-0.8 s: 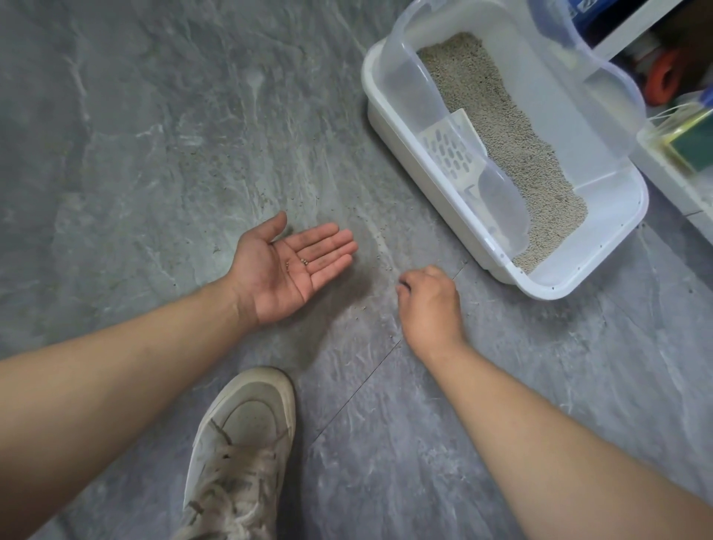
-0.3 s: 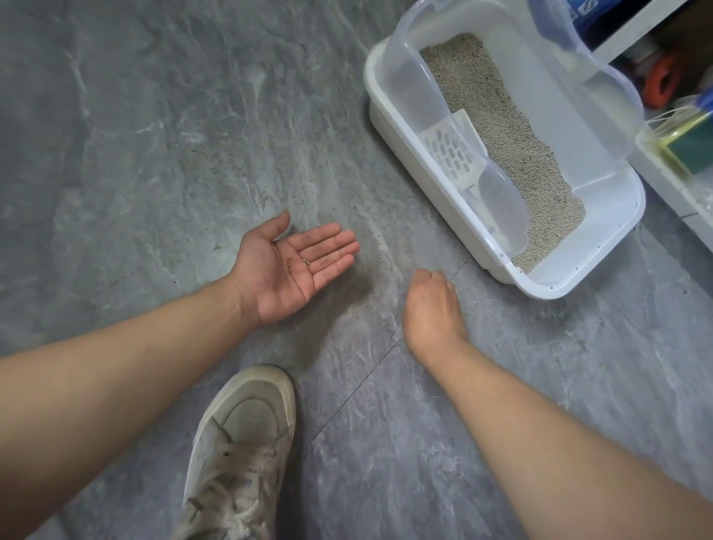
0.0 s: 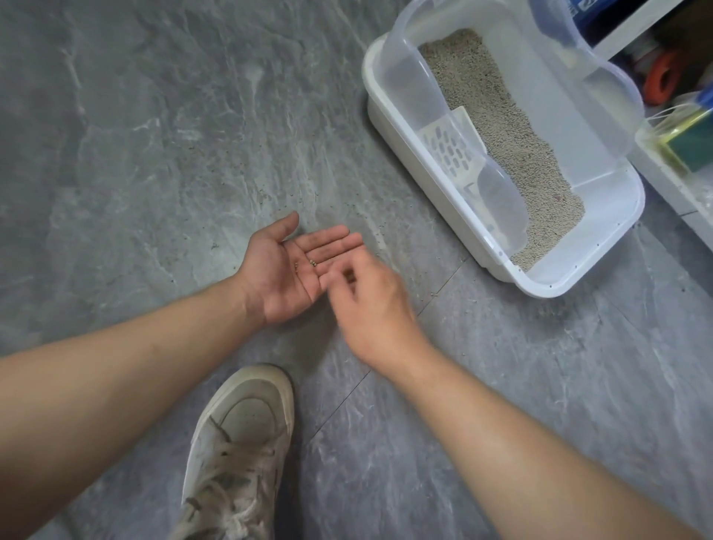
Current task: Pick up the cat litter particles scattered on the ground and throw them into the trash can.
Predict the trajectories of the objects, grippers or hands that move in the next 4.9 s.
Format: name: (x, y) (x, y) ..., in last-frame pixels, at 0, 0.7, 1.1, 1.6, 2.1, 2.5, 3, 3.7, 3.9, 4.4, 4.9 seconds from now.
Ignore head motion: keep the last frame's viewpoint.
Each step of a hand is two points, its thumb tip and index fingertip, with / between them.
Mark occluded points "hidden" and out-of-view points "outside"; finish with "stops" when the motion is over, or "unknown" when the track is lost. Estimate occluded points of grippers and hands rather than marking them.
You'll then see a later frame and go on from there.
small bunch of cat litter particles: (311, 265) (301, 260) (302, 261) (300, 260) (315, 242) (275, 212) hidden hidden hidden hidden hidden
left hand: (303, 217)/(350, 237) (292, 218)/(335, 235) (295, 220)/(337, 237) (294, 217)/(337, 235) (311, 196)/(361, 212) (280, 165)/(331, 173) unknown
right hand: (336, 270)/(333, 277) (415, 299)/(410, 305) (401, 271)/(405, 274) (396, 266)/(394, 267) (327, 247)/(320, 240) (393, 204)/(387, 212) unknown

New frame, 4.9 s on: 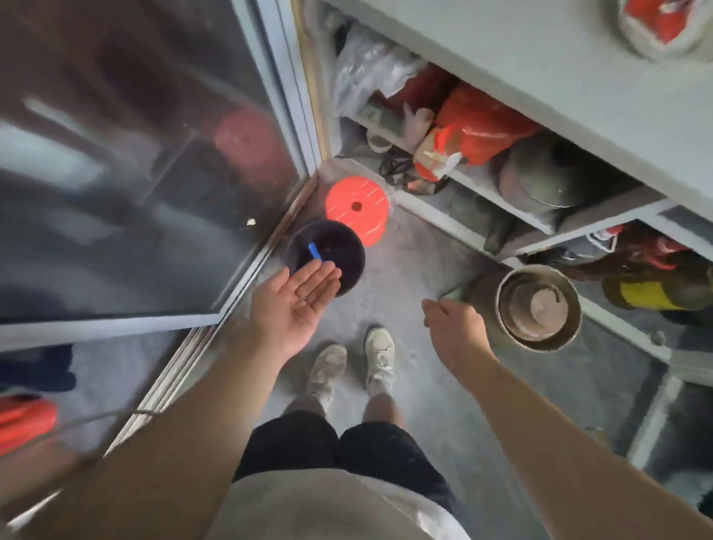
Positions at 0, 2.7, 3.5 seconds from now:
left hand: (294, 269)/(327, 266) (305, 239)/(310, 237) (283, 230)/(324, 235)
right hand: (430, 300)/(429, 326) (313, 219)/(304, 233) (308, 249)/(304, 247)

